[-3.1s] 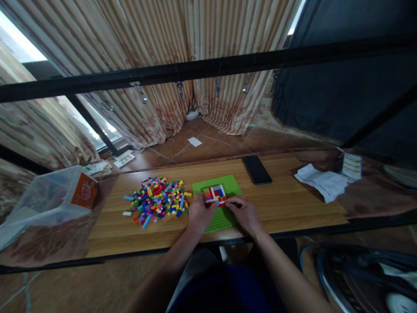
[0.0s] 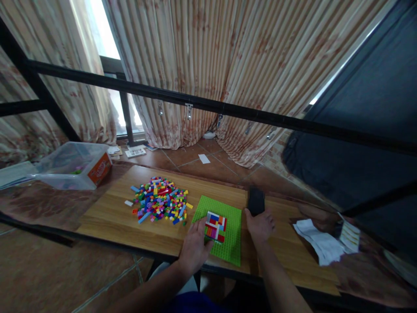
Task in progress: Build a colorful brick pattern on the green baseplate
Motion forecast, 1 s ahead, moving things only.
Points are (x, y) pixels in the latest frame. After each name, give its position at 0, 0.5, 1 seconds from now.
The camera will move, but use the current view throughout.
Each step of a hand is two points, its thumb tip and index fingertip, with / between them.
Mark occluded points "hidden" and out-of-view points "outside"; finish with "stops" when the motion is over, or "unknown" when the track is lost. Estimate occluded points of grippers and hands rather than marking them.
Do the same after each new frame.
black smartphone: (256, 203) (271, 218) (274, 219)
right hand: (248, 210)/(270, 210) (266, 227)/(290, 226) (267, 225)/(292, 228)

